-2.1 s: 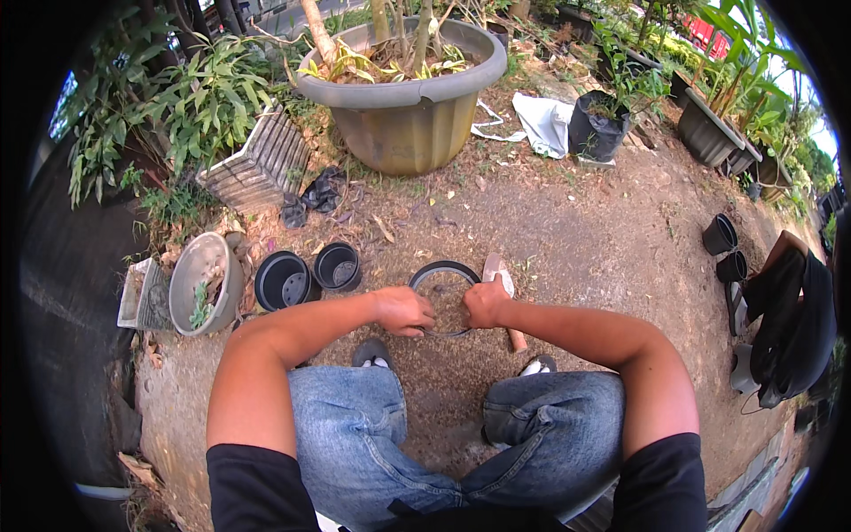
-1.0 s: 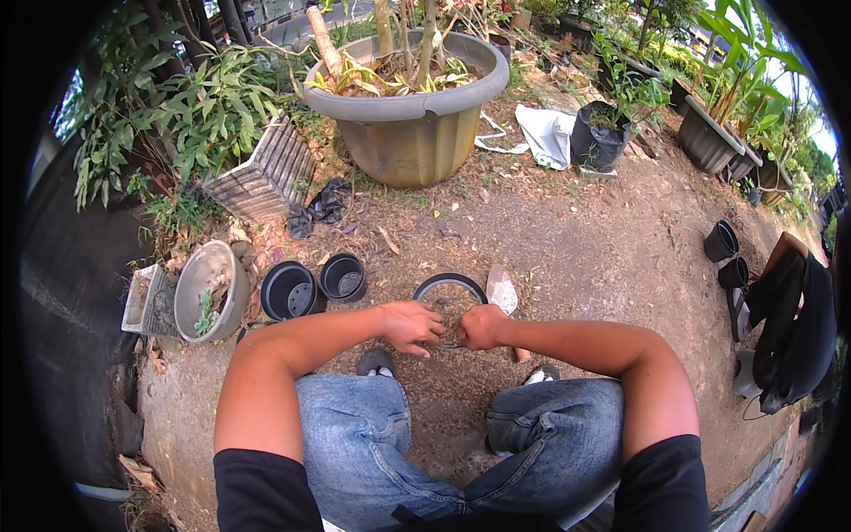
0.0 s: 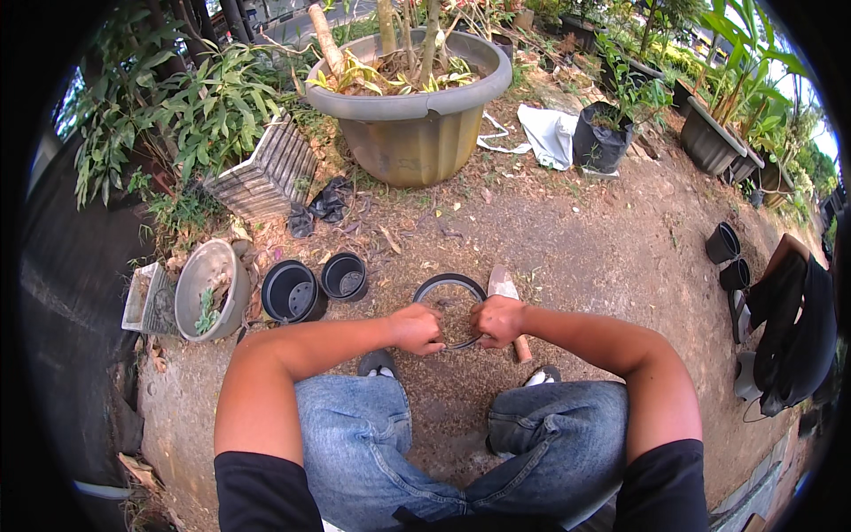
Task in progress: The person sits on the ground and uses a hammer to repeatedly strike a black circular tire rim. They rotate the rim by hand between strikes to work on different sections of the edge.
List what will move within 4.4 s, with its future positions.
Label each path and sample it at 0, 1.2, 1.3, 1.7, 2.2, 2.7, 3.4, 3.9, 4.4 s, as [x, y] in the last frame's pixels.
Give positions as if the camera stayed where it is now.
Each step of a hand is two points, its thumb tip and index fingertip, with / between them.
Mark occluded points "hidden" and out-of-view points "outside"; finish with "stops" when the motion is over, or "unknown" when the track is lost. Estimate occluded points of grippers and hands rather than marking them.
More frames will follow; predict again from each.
left hand: [437, 350]/[431, 342] [422, 342]/[439, 328] [421, 343]/[438, 327] [421, 344]/[437, 331] [436, 346]/[447, 335] [441, 338]/[445, 333] [431, 325]/[438, 325] [422, 327]/[435, 326] [431, 336]/[433, 331]
right hand: [487, 344]/[483, 335] [485, 323]/[468, 308] [485, 324]/[468, 309] [482, 329]/[464, 318] [490, 323]/[482, 316] [487, 316]/[485, 314] [495, 311]/[490, 308] [499, 310]/[490, 308] [478, 319]/[471, 316]

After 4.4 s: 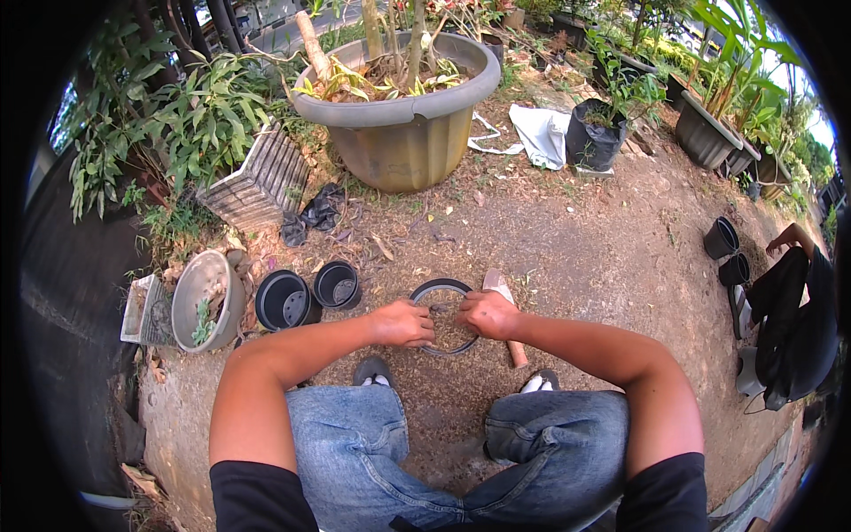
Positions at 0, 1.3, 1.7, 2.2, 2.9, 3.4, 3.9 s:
right hand: [471, 325]/[464, 322] [477, 331]/[474, 329] [478, 325]/[475, 325] [481, 314]/[478, 314] [490, 288]/[486, 285] [478, 306]/[469, 295] [483, 317]/[481, 315]

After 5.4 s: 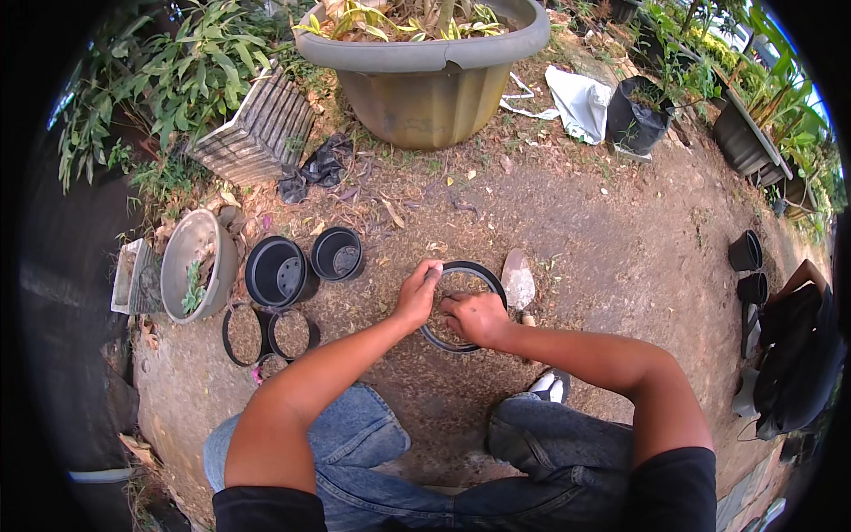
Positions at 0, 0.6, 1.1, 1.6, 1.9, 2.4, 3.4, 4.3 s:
right hand: [448, 324]/[452, 313] [500, 292]/[502, 276] [486, 319]/[489, 312] [492, 303]/[483, 297] [522, 276]/[512, 264] [486, 326]/[478, 315] [495, 279]/[497, 274] [489, 274]/[486, 268]

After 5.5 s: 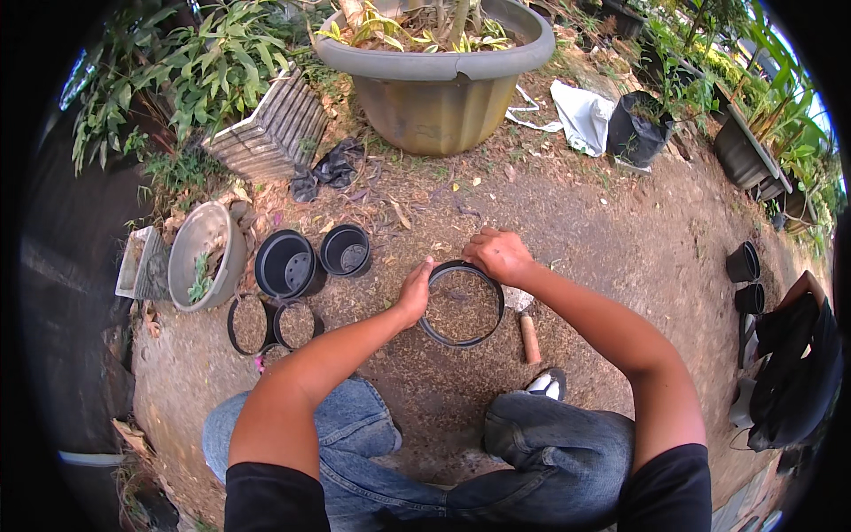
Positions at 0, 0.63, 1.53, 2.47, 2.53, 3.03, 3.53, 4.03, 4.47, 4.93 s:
garden trowel with wooden handle: [524, 311] [524, 311] [524, 311] [502, 300] [500, 301] [533, 287] [535, 294] [542, 301] [543, 305] [518, 284]
left hand: [428, 257]/[445, 267] [431, 257]/[443, 264] [426, 262]/[437, 269] [427, 261]/[439, 269] [425, 262]/[439, 270] [429, 261]/[442, 272] [436, 256]/[441, 262] [436, 274]/[433, 277] [433, 274]/[428, 292] [435, 276]/[428, 292]
right hand: [474, 260]/[472, 257] [501, 284]/[499, 268] [540, 315]/[551, 310] [502, 312]/[509, 304] [497, 319]/[505, 310] [536, 306]/[545, 297] [541, 314]/[552, 301] [546, 319]/[560, 311] [546, 325]/[560, 316] [531, 307]/[542, 292]

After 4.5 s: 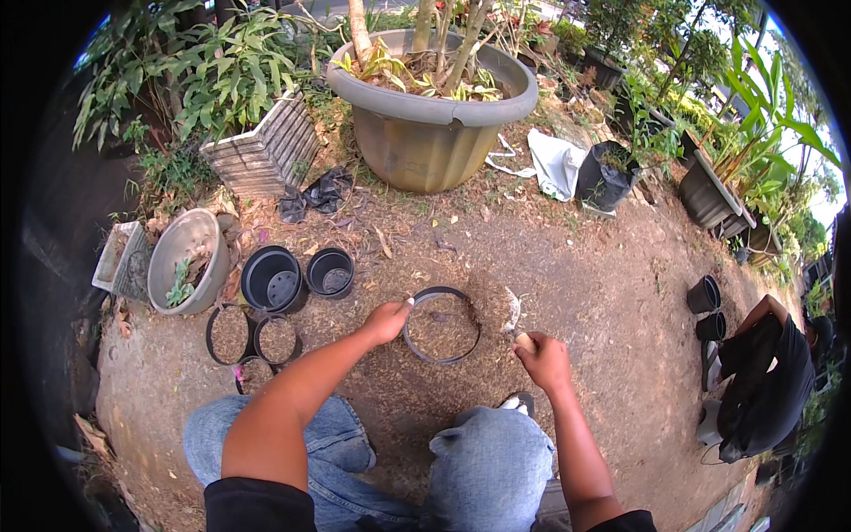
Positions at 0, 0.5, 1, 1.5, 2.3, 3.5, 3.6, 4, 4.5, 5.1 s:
garden trowel with wooden handle: [513, 329] [491, 310] [473, 313] [511, 340] [502, 348] stops
left hand: [411, 301]/[404, 318] [412, 303]/[404, 319] [412, 304]/[405, 320] [421, 308]/[429, 283] [419, 311]/[434, 291] [412, 330]/[423, 297] [422, 323]/[430, 296] [422, 363]/[439, 343] [424, 370]/[439, 341] [410, 341]/[425, 319]
right hand: [516, 348]/[527, 340] [502, 331]/[512, 318] [484, 333]/[496, 317] [512, 346]/[519, 348] [476, 302]/[479, 300] [459, 325]/[457, 320] [457, 324]/[450, 318] [512, 313]/[505, 311] [485, 352]/[460, 330] [489, 335]/[460, 325]

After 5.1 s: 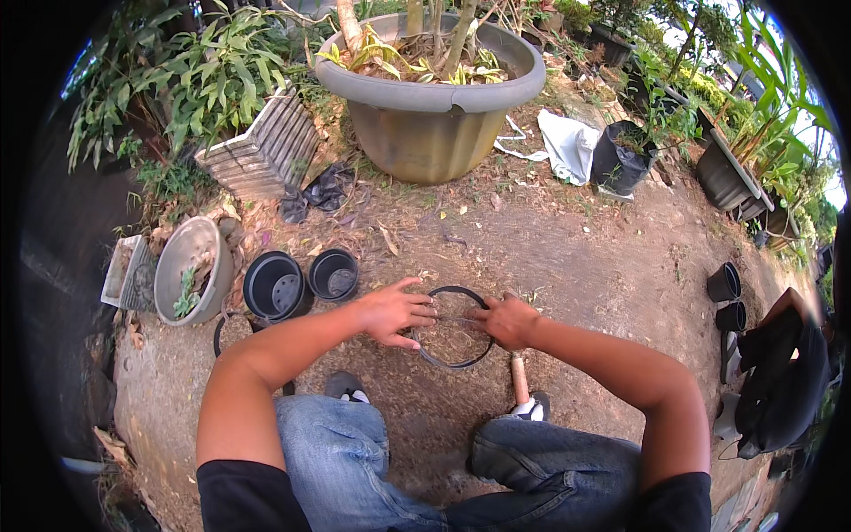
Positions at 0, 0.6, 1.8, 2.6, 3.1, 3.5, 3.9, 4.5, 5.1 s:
left hand: [417, 346]/[432, 322] [413, 344]/[434, 306] [411, 352]/[420, 335] [419, 359]/[418, 350] [415, 354]/[404, 349] [416, 353]/[412, 347] [402, 321]/[403, 316] [390, 308]/[392, 305] [389, 302]/[395, 299]
right hand: [500, 336]/[469, 327] [482, 328]/[448, 309] [487, 371]/[454, 339] [478, 376]/[452, 353] [474, 368]/[446, 350] [474, 371]/[450, 345] [485, 336]/[480, 304] [451, 341]/[443, 334] [475, 319]/[476, 315]

